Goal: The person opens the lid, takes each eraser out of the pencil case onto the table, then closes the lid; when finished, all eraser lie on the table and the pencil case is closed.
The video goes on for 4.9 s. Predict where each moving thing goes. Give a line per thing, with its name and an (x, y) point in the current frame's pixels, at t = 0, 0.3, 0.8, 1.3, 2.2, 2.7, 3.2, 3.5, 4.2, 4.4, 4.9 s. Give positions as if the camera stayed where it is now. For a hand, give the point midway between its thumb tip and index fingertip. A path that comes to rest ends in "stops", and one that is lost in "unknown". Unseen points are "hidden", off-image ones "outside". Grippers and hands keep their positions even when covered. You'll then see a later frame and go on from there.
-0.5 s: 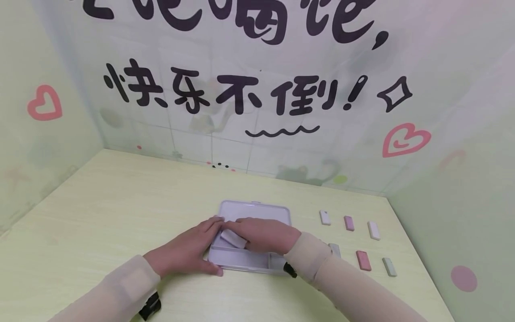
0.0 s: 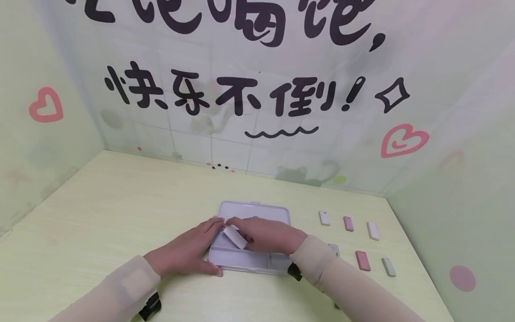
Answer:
large white eraser: (235, 237) (238, 232) (250, 221) (278, 234) (370, 282) (397, 302) (401, 306) (401, 305) hidden hidden hidden
right hand: (236, 237) (239, 234) (250, 225) (279, 239) (375, 286) (405, 305) (411, 312) (408, 303) (313, 230) (298, 218) (287, 210)

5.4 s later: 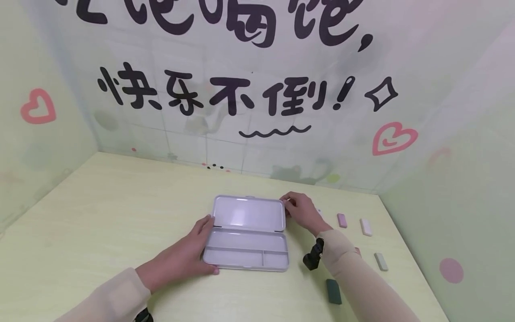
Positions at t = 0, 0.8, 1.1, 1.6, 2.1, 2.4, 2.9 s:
lavender pencil case: (248, 233) (248, 233) (248, 232) (247, 239) (246, 248) stops
right hand: (283, 204) (287, 204) (288, 203) (282, 220) (276, 255) (273, 266) (268, 264)

